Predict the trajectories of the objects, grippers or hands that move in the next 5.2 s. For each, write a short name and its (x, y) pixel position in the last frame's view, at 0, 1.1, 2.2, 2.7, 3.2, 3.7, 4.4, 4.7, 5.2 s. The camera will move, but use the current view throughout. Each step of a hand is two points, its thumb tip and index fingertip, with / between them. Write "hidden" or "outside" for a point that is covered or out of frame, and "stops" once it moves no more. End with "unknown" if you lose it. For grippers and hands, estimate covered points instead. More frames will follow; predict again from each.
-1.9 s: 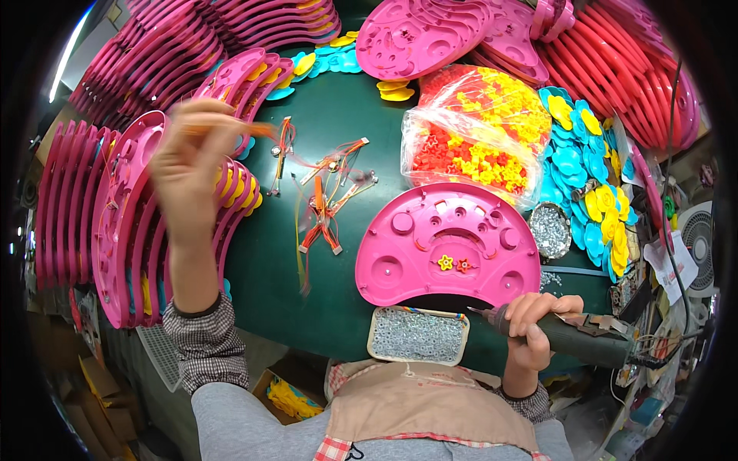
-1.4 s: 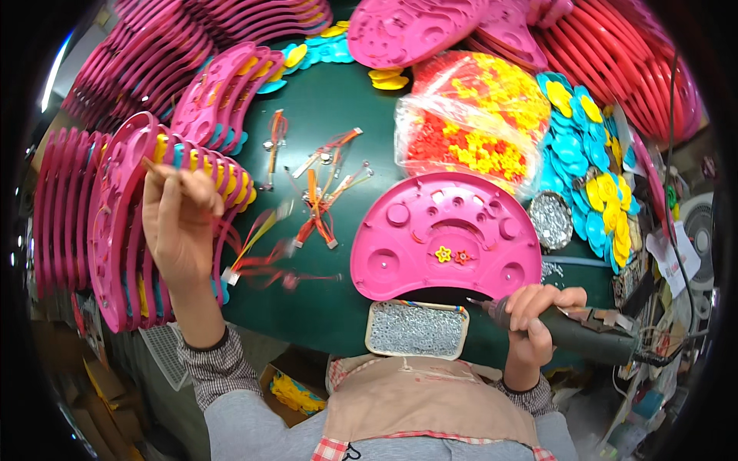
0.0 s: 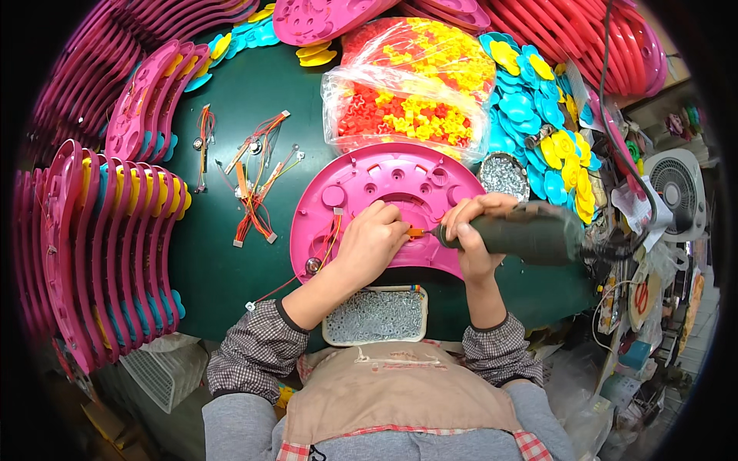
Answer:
dark green electric screwdriver: (513, 234) (536, 330) (531, 315) (504, 249) (493, 231) (501, 313) (524, 321) (522, 315) (469, 228)
left hand: (405, 241)/(404, 231) (405, 305)/(405, 299) (404, 293)/(404, 284) (377, 242)/(378, 230) (376, 240)/(376, 229) (392, 287)/(394, 273) (414, 306)/(415, 296) (403, 298)/(396, 288) (406, 296)/(393, 248)
right hand: (455, 224)/(485, 198) (469, 332)/(510, 301) (469, 315)/(508, 278) (430, 235)/(462, 207) (427, 229)/(455, 201) (438, 309)/(463, 285) (458, 323)/(491, 292) (450, 314)/(487, 279) (396, 223)/(420, 192)

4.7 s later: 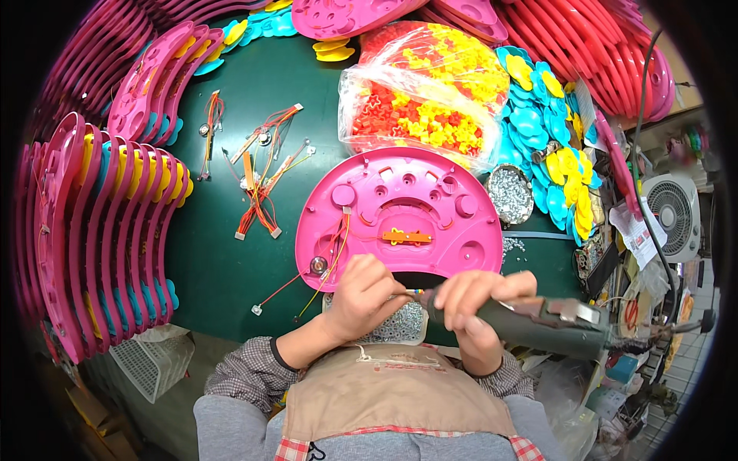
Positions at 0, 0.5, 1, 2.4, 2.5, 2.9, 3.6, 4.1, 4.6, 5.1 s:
dark green electric screwdriver: (530, 323) (482, 236) (489, 225) (545, 296) (547, 293) (582, 237) (594, 273) (585, 300) (594, 305) (596, 307)
pink curved plastic toy panel: (400, 214) (400, 214) (400, 214) (400, 221) (401, 221) (404, 222) (410, 230) stops
left hand: (407, 301)/(401, 291) (409, 299)/(399, 250) (351, 274)/(344, 255) (442, 186)/(451, 176) (441, 192)/(448, 181) (440, 189)/(440, 182) (445, 207)/(446, 198) (460, 255)/(460, 242) stops
right hand: (461, 320)/(499, 287) (410, 226)/(437, 197) (424, 224)/(449, 190) (492, 275)/(522, 256) (498, 273)/(527, 254) (546, 203)/(573, 194) (562, 235)/(592, 224) (549, 279)/(584, 260) (556, 289)/(591, 271) (558, 289)/(591, 268)

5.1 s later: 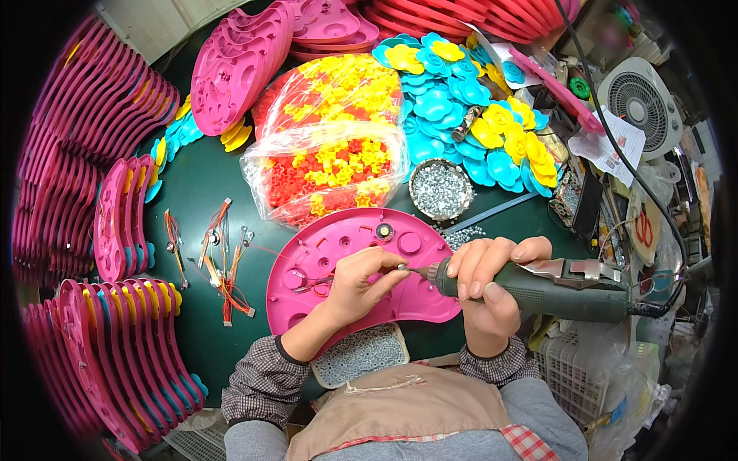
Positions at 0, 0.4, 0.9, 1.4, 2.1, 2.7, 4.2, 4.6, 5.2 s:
dark green electric screwdriver: (542, 289) (495, 290) (453, 216) (509, 202) (548, 186) (533, 228) (424, 215) (402, 202) (527, 205)
left hand: (404, 275)/(401, 266) (406, 274)/(399, 255) (399, 263)/(390, 236) (393, 260)/(389, 238) (448, 201)/(441, 195) (404, 239)/(401, 220) (390, 256)/(374, 237) (391, 255)/(376, 235) (312, 273)/(309, 256)
right hand: (482, 289)/(521, 248) (461, 268)/(500, 231) (421, 208)/(443, 180) (468, 185)/(484, 156) (504, 181)/(524, 152) (491, 235)/(516, 194) (409, 208)/(425, 173) (394, 202)/(407, 170) (497, 186)/(515, 161)

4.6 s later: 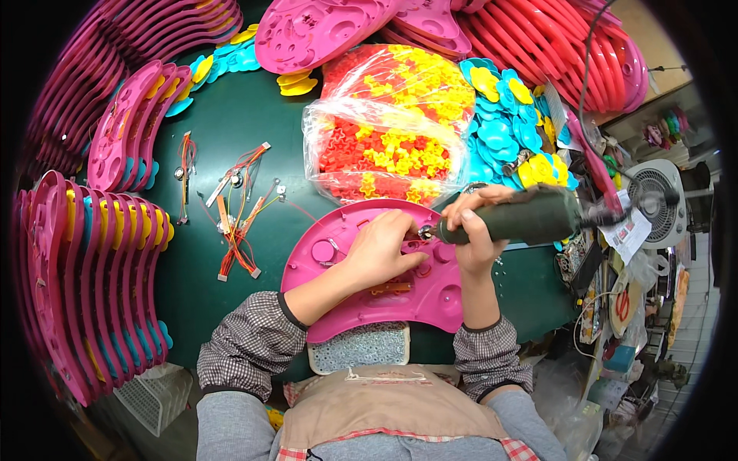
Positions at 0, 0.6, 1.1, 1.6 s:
dark green electric screwdriver: (514, 218) (571, 253) (583, 258) (583, 258)
left hand: (419, 256)/(412, 232) (344, 249)/(346, 232) (378, 274)/(377, 263) (364, 269)/(364, 260)
right hand: (462, 210)/(484, 186) (538, 228)/(558, 212) (402, 285)/(413, 256) (393, 276)/(389, 250)

